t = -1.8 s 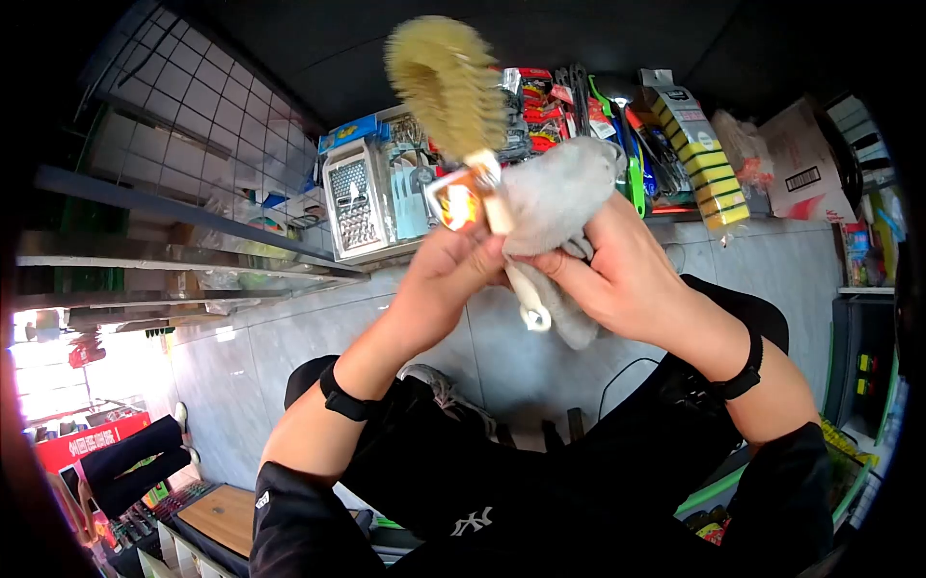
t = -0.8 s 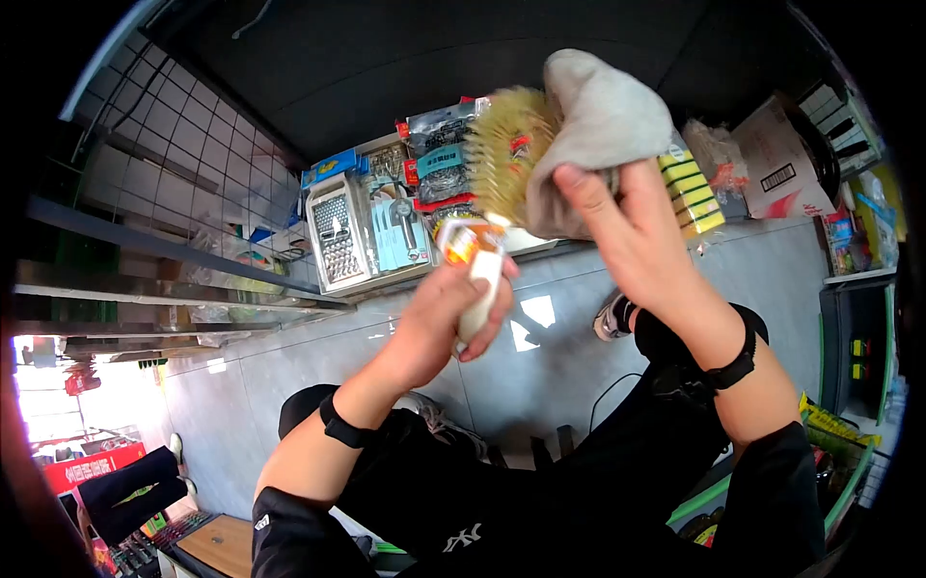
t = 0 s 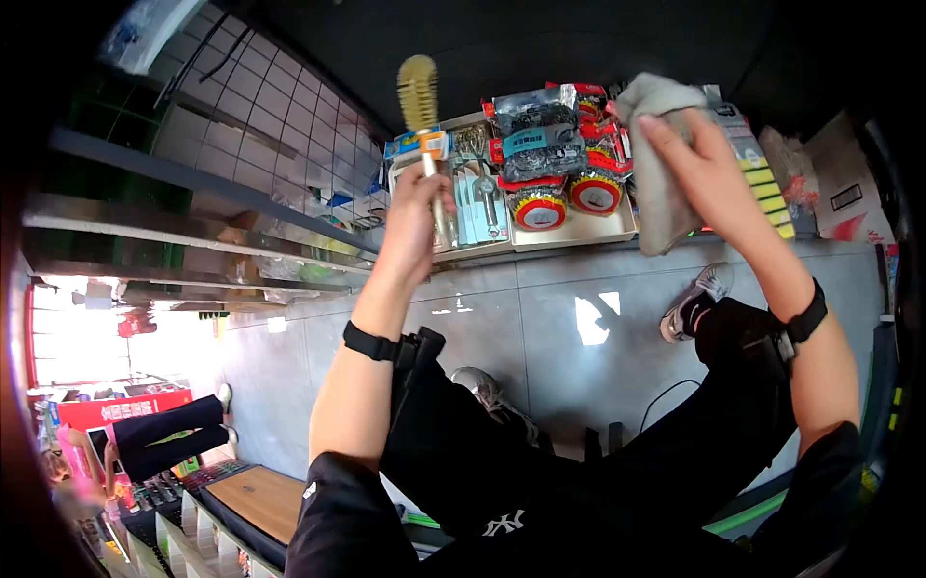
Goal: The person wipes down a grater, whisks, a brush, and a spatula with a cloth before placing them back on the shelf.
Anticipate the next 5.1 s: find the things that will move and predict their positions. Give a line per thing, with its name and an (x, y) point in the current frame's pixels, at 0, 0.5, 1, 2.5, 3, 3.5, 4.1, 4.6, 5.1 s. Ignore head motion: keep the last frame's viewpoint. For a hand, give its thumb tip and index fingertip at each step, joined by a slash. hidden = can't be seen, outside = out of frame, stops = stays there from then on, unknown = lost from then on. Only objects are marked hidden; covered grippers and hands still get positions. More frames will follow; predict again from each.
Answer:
yellow bristle brush with cream handle: (427, 144) (470, 179) (464, 182) stops
gray cleaning cloth: (658, 159) (629, 186) (626, 184) (577, 262) (641, 287) (616, 291) (627, 281) (584, 263) (591, 202)
steel spatula with green handle: (679, 165) (679, 165) (679, 165) (679, 165) (679, 165) (679, 165) (686, 164) (677, 128) (501, 204)
left hand: (435, 175)/(444, 168) (489, 206)/(469, 197) (479, 208)/(459, 202) (590, 241)/(588, 238) (640, 306)/(628, 271) (607, 295)/(615, 282) (607, 289)/(605, 283) (564, 239)/(590, 239) (580, 222)/(590, 191)
right hand: (645, 123)/(649, 123) (616, 200)/(620, 191) (618, 203)/(622, 192) (630, 278)/(631, 262) (635, 337)/(618, 300) (681, 249)/(691, 245) (678, 205)/(701, 187) (694, 153)/(688, 187) (612, 209)/(609, 275)

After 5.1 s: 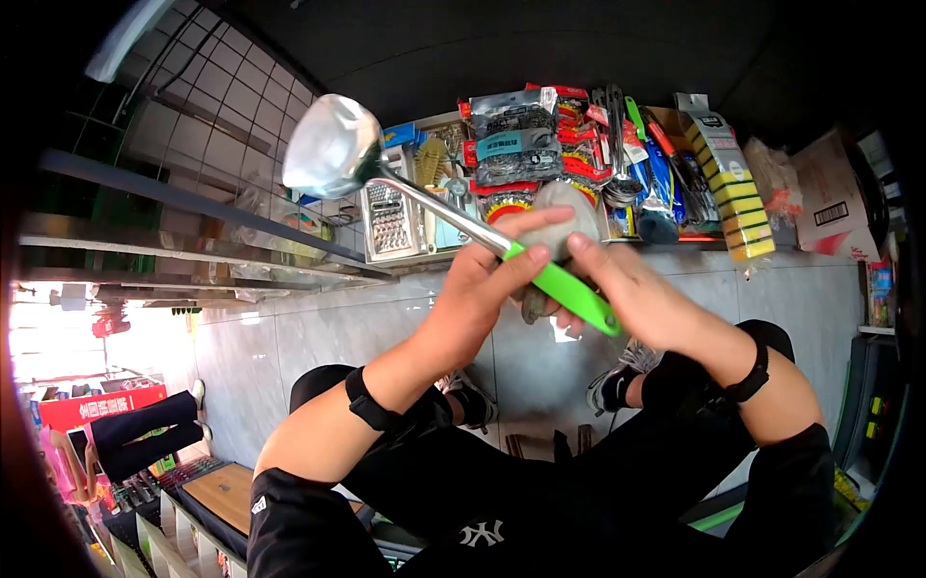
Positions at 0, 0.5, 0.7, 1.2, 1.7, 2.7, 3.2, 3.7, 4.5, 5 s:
gray cleaning cloth: (561, 224) (593, 244) (624, 190) (604, 194) (611, 199) (607, 183) (631, 172) (546, 247) (542, 246) (576, 192)
steel spatula with green handle: (466, 223) (468, 205) (484, 223) (542, 219) (567, 237) (570, 227) (577, 222) (578, 205) (572, 198) (562, 222)
left hand: (547, 250)/(561, 211) (534, 255)/(541, 204) (532, 268)/(560, 246) (528, 265)/(544, 240) (555, 309)/(566, 287) (549, 295)/(551, 300) (552, 304)/(551, 299) (544, 292)/(549, 256) (543, 298)/(545, 264) (547, 300)/(544, 291)
right hand: (583, 235)/(577, 298) (605, 225)/(582, 206) (643, 184)/(622, 164) (598, 206)/(602, 163) (596, 213)/(599, 172) (609, 212)/(606, 182) (625, 179)/(627, 156) (569, 295)/(562, 263) (562, 288)/(548, 251) (589, 241)/(577, 196)

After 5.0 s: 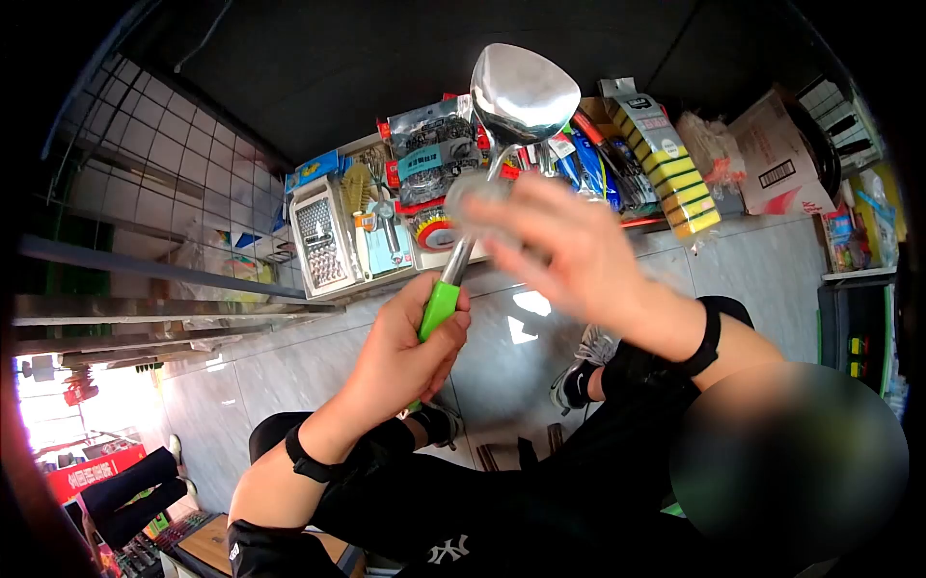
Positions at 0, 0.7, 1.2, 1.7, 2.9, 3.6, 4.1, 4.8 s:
gray cleaning cloth: (477, 205) (527, 184) (451, 263) (512, 153) (553, 131) (543, 189) (559, 196) (430, 221)
steel spatula with green handle: (467, 238) (447, 194) (460, 200) (463, 207) (403, 356) (414, 357) (403, 357) (442, 368)
left hand: (467, 320)/(463, 311) (436, 283)/(425, 247) (429, 305)/(425, 257) (429, 309)/(425, 260) (422, 300)/(443, 276) (434, 297)/(453, 299) (426, 293)/(443, 287) (475, 331)/(482, 331)
right hand: (500, 253)/(478, 209) (533, 186)/(514, 144) (483, 292)/(444, 252) (527, 168)/(506, 138) (586, 103)/(555, 97) (566, 145)/(541, 150) (563, 123)/(544, 138) (425, 298)/(436, 194)

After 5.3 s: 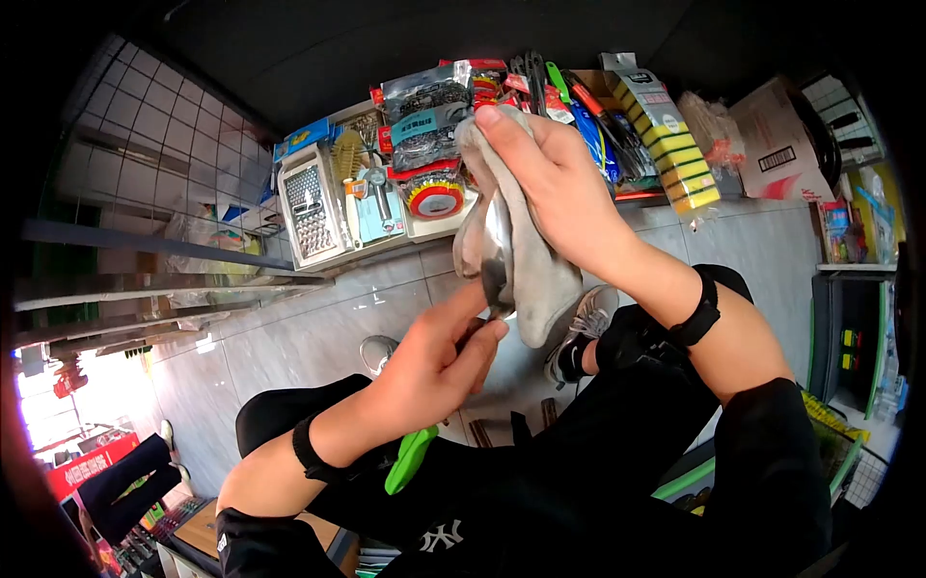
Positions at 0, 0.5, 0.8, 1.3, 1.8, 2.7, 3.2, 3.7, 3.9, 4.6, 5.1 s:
gray cleaning cloth: (524, 238) (576, 108) (450, 188) (503, 216) (562, 108) (539, 145) (493, 129) (555, 161) (568, 114) (537, 122) (535, 182)
steel spatula with green handle: (463, 354) (430, 327) (445, 343) (449, 346) (407, 308) (439, 319) (415, 296) (430, 317) (412, 298) (435, 330) (411, 293)
left hand: (500, 330)/(516, 301) (463, 285)/(478, 251) (478, 293)/(493, 272) (488, 316)/(504, 295) (431, 260)/(438, 244) (470, 273)/(482, 248) (442, 260)/(450, 237) (462, 276)/(474, 252) (433, 246)/(445, 211) (461, 289)/(481, 241) (428, 242)/(406, 160)
right hand: (485, 115)/(485, 170) (651, 41)/(560, 41) (461, 275)/(461, 166) (477, 159)/(468, 146) (620, 44)/(564, 40) (517, 118)/(492, 102) (494, 207)/(494, 116) (545, 94)/(524, 92) (586, 70)/(547, 66) (529, 107)/(518, 105) (523, 123)/(497, 124)

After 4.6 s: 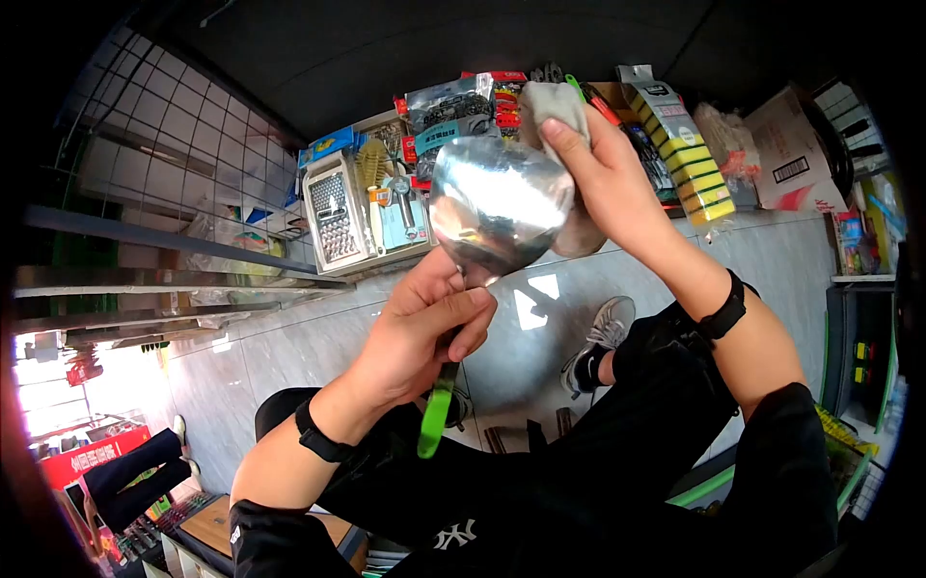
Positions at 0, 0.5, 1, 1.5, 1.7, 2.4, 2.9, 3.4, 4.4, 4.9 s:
gray cleaning cloth: (557, 137) (555, 195) (473, 180) (497, 161) (547, 114) (504, 250) (566, 141) (456, 226) (567, 173) (541, 191)
steel spatula with green handle: (459, 332) (437, 297) (450, 319) (464, 331) (450, 314) (465, 349) (437, 318) (447, 322) (429, 305) (416, 253)
left hand: (485, 295)/(504, 250) (454, 249)/(434, 171) (463, 241)/(483, 209) (480, 265)/(501, 227) (460, 263)/(483, 220) (496, 285)/(520, 267) (449, 256)/(469, 220) (459, 251)/(474, 224) (421, 234)/(450, 203) (387, 184)/(402, 188)
right hand: (550, 123)/(539, 121) (544, 139)/(520, 139) (500, 240)/(481, 191) (506, 179)/(504, 140) (555, 118)/(561, 95) (498, 242)/(490, 204) (594, 79)/(573, 74) (475, 247)/(475, 220) (575, 116)/(558, 118) (595, 88)/(546, 79)

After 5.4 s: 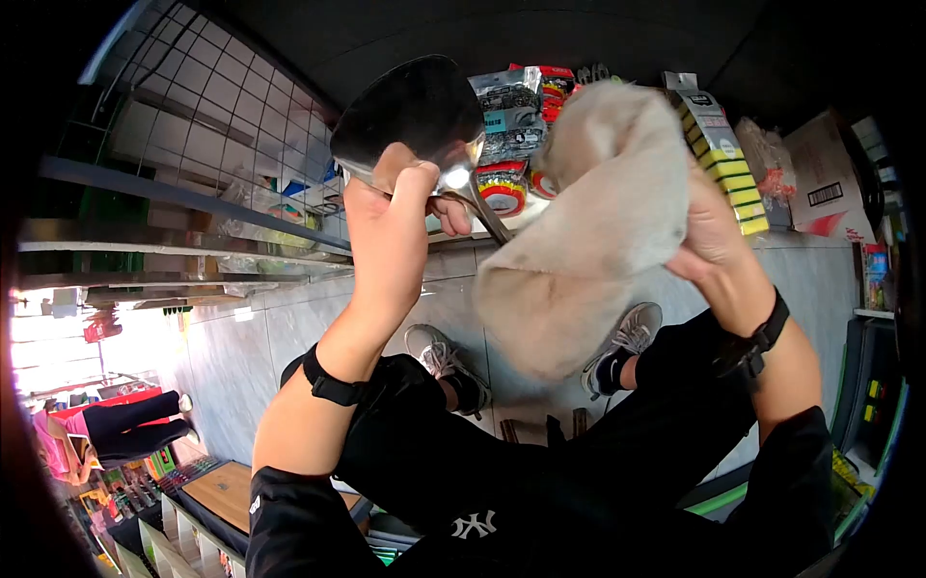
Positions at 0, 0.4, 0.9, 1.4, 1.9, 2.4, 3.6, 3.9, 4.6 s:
gray cleaning cloth: (593, 224) (548, 265) (562, 310) (582, 309) (612, 285) (585, 276) (585, 288) stops
steel spatula with green handle: (482, 214) (535, 243) (514, 243) (472, 220) (444, 196) (445, 141) (369, 172) (368, 181) (367, 184)
left hand: (428, 165)/(435, 185) (511, 209)/(519, 223) (438, 173)/(447, 149) (317, 138)/(341, 133) (284, 140)/(312, 158) (479, 170)/(510, 158) (383, 204)/(362, 196) (378, 214)/(361, 201) (382, 219)/(361, 206)
right hand: (659, 160)/(601, 112) (529, 233)/(503, 241) (541, 272)/(520, 291) (573, 292)/(540, 284) (600, 288)/(564, 267) (573, 252)/(544, 249) (582, 267)/(563, 279) stops

